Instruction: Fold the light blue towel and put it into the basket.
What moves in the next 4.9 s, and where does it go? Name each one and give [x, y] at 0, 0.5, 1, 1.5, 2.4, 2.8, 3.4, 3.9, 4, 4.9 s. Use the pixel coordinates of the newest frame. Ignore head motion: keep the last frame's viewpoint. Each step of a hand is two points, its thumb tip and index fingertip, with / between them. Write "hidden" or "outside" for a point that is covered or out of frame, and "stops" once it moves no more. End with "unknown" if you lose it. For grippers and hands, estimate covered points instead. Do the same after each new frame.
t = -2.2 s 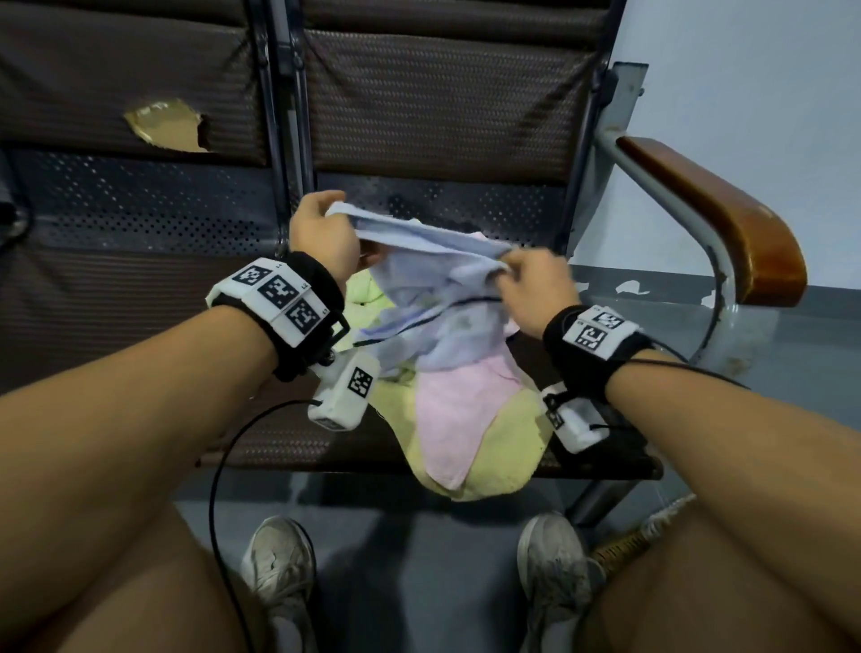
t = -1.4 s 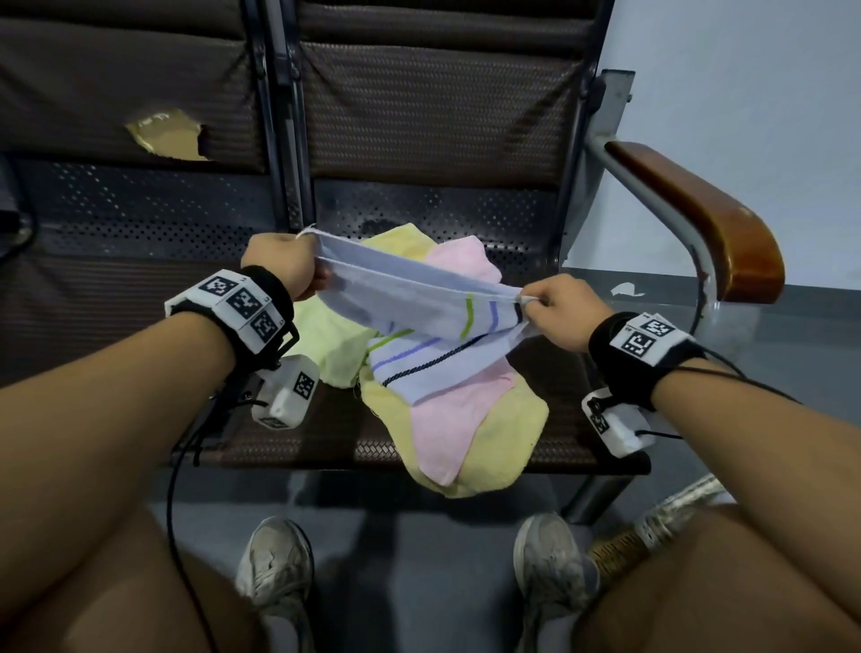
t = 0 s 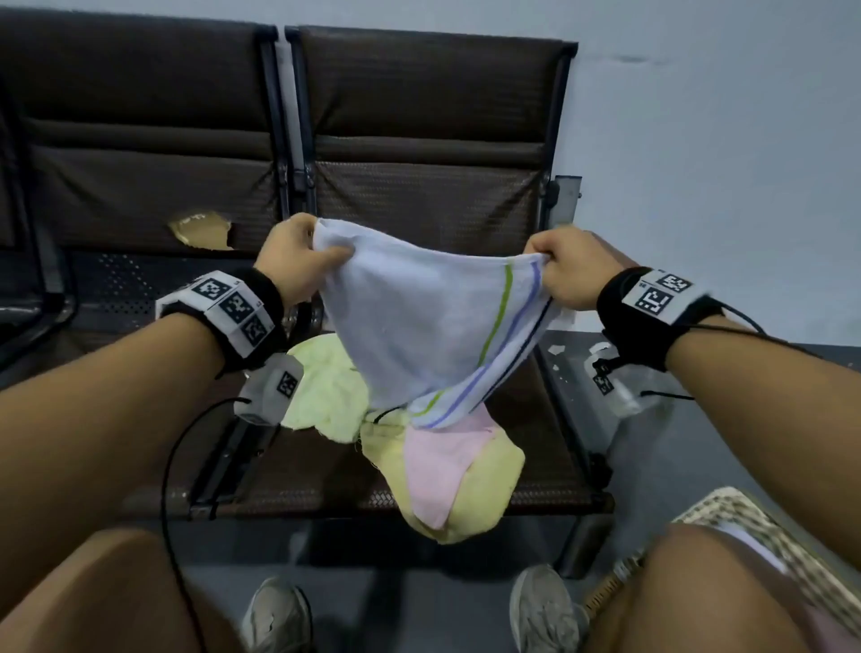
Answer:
light blue striped towel: [430, 320] [430, 324] [441, 325] [442, 304] [444, 429] [442, 404] [436, 404] [440, 412] [440, 413] [443, 391]
left hand: [351, 241]/[339, 237] [343, 186]/[338, 220] [401, 245]/[410, 233] [423, 198]/[425, 207] [402, 415]/[405, 424] [405, 372]/[398, 370] [406, 437]/[410, 411] [402, 389]/[390, 410] [400, 390]/[387, 411] [441, 363]/[421, 342]
right hand: [549, 265]/[536, 279] [507, 218]/[508, 239] [474, 257]/[453, 259] [488, 233]/[511, 236] [471, 417]/[482, 419] [475, 370]/[477, 366] [466, 430]/[460, 414] [461, 401]/[468, 402] [467, 403]/[470, 399] [450, 353]/[451, 351]

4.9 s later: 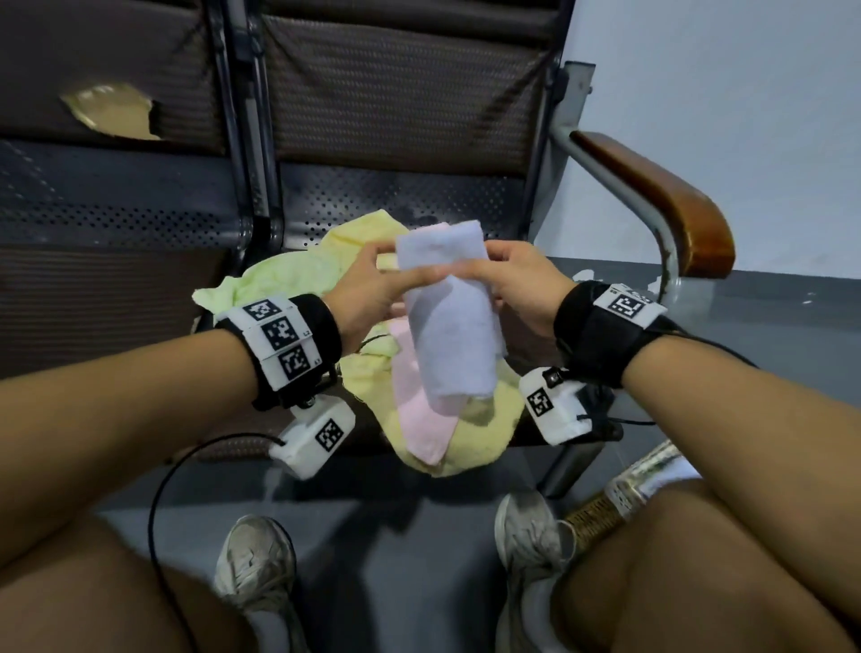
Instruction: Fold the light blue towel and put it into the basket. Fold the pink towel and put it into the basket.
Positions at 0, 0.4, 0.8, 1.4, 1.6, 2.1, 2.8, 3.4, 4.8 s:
light blue striped towel: [449, 312] [604, 363] [833, 567] outside [837, 652] hidden hidden hidden hidden
light pink towel: [420, 404] [420, 404] [420, 404] [420, 404] [420, 404] [420, 404] [434, 332] [414, 290] [424, 313]
left hand: [445, 279]/[415, 255] [592, 393]/[589, 369] [816, 591]/[787, 562] [806, 641]/[761, 615] [806, 605]/[777, 607] [644, 366]/[610, 374] [420, 364]/[407, 346] [374, 258]/[390, 257] [375, 236]/[388, 239]
right hand: [454, 268]/[453, 267] [633, 307]/[623, 310] outside [836, 619]/[847, 642] [831, 563]/[830, 573] [618, 332]/[603, 344] [438, 352]/[446, 326] [442, 314]/[431, 302] [458, 293]/[460, 294]

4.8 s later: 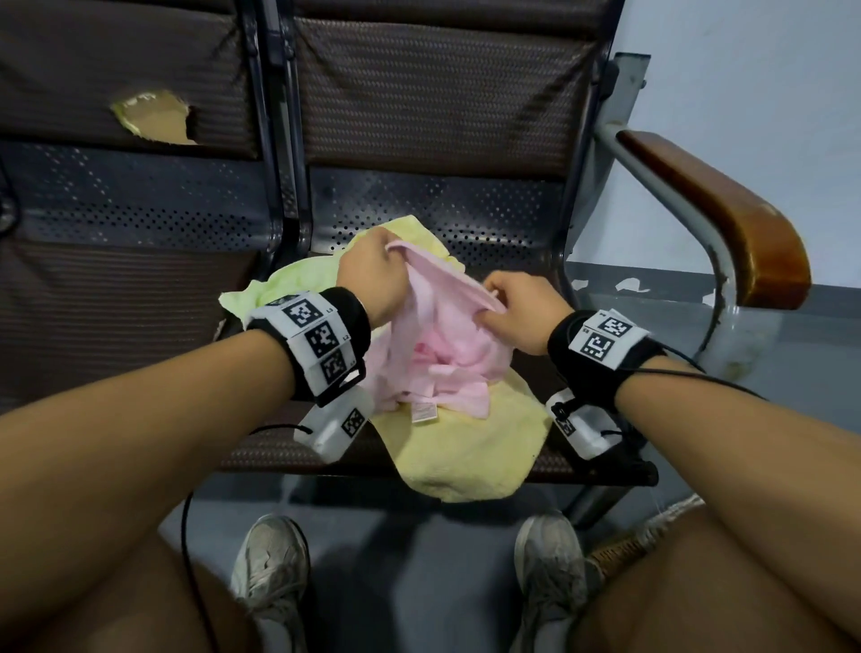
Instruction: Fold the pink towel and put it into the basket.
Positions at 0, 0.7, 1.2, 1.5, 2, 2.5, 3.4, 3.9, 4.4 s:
light pink towel: [437, 334] [424, 320] [423, 311] [405, 314] [425, 306] [428, 311] [453, 284] [454, 227] [458, 256]
left hand: [391, 248]/[405, 251] [357, 224]/[371, 227] [370, 204]/[377, 211] [381, 238]/[381, 226] [331, 244]/[336, 248] [327, 262]/[341, 268] [345, 209]/[339, 224] [323, 22]/[319, 12] outside/[367, 60]
right hand: [479, 311]/[482, 311] [465, 290]/[453, 265] [472, 284]/[439, 292] [414, 314]/[441, 334] [462, 268]/[478, 287] [508, 288]/[506, 297] [562, 231]/[572, 264] [664, 96]/[636, 115] [574, 96]/[578, 156]

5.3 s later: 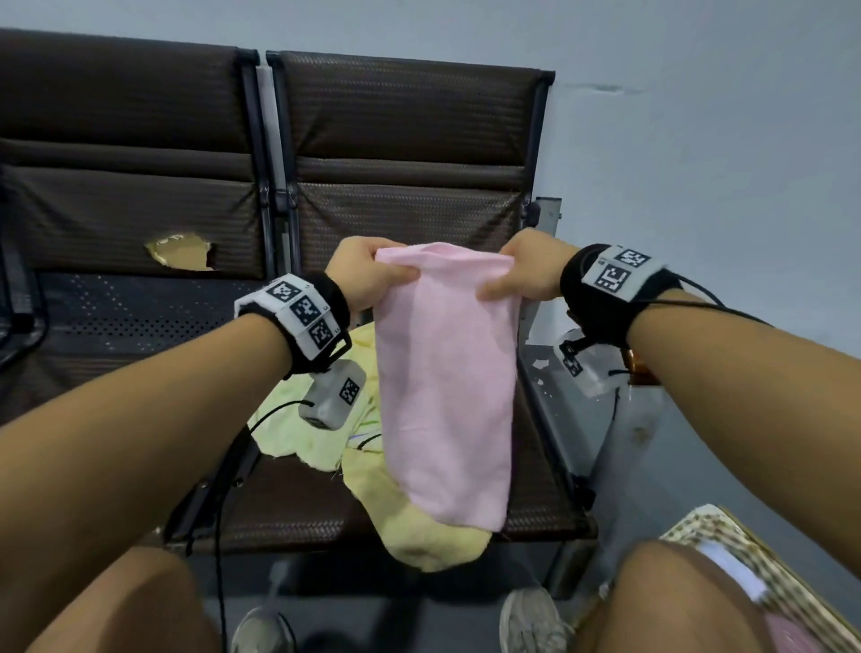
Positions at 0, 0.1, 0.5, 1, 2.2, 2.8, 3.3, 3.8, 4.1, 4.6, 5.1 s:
light pink towel: [447, 380] [443, 353] [435, 320] [431, 446] [439, 433] [450, 435] [446, 399] [634, 498] [724, 592] [699, 595] [660, 591]
left hand: [416, 275]/[418, 266] [415, 255]/[416, 245] [403, 312]/[385, 309] [389, 444]/[394, 437] [403, 410]/[396, 410] [418, 409]/[405, 417] [447, 385]/[432, 379] [617, 534]/[619, 511] [710, 607]/[679, 570] [680, 602]/[658, 574] [580, 461]/[581, 464]
right hand: [478, 294]/[500, 294] [481, 260]/[498, 269] [478, 297]/[481, 301] [464, 430]/[475, 439] [465, 420]/[475, 431] [472, 434]/[468, 427] [444, 371]/[449, 366] [673, 462]/[664, 458] [762, 568]/[765, 582] [719, 572]/[730, 566] [581, 472]/[579, 482]

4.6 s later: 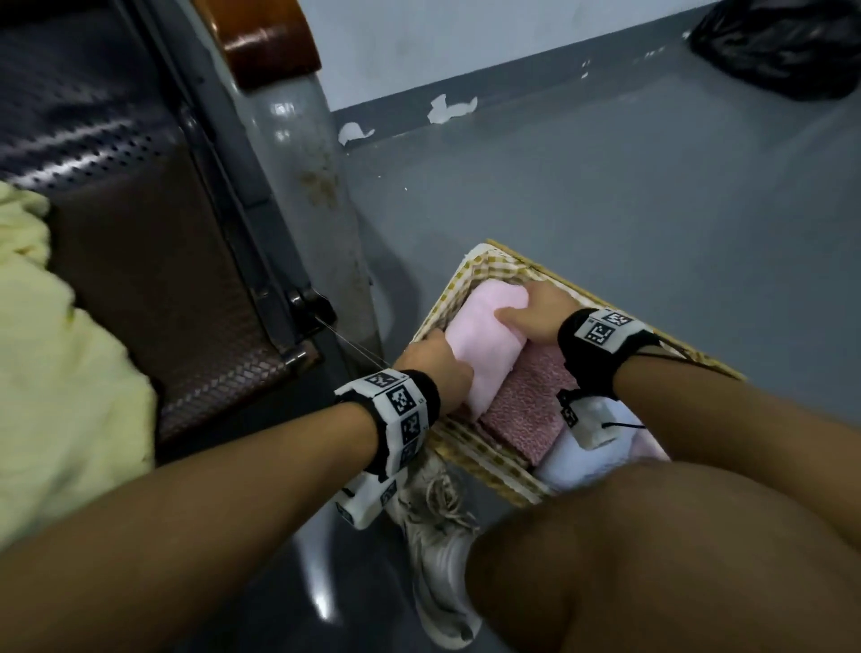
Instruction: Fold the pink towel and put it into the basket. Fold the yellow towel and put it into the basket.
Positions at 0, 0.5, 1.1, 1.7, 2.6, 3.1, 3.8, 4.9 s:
light pink towel: [486, 339] [387, 374] stops
yellow towel: [61, 370] [61, 370] outside outside outside outside outside outside
left hand: [460, 362]/[441, 343] [214, 273]/[223, 277] [23, 436]/[22, 425] outside outside outside outside outside
right hand: [495, 311]/[508, 298] [239, 288]/[253, 303] [58, 382]/[85, 325] outside outside outside outside outside

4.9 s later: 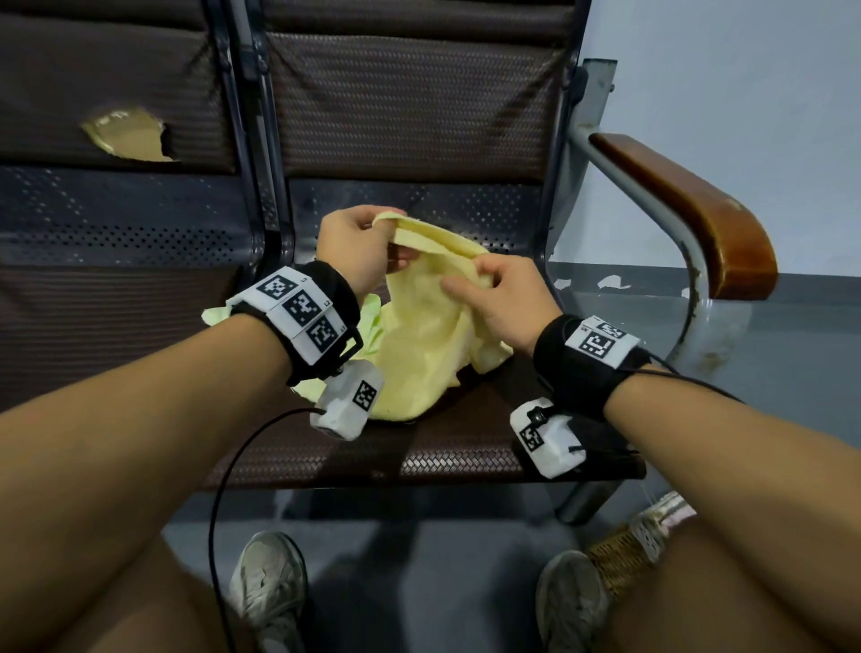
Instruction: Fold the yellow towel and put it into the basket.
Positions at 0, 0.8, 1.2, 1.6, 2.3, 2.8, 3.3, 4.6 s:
yellow towel: [428, 320] [417, 329] [411, 323] [423, 331] [422, 332] [411, 319] [433, 276] [467, 262]
left hand: [385, 220]/[405, 221] [354, 230]/[347, 240] [317, 227]/[338, 236] [326, 269]/[346, 262] [314, 270]/[332, 263] [283, 248]/[300, 253] [316, 186]/[318, 176] [413, 156]/[414, 105]
right hand: [443, 279]/[460, 294] [473, 328]/[501, 348] [483, 304]/[516, 332] [494, 301]/[490, 307] [516, 296]/[515, 305] [531, 305]/[525, 295] [582, 227]/[571, 241] [519, 181]/[484, 177]

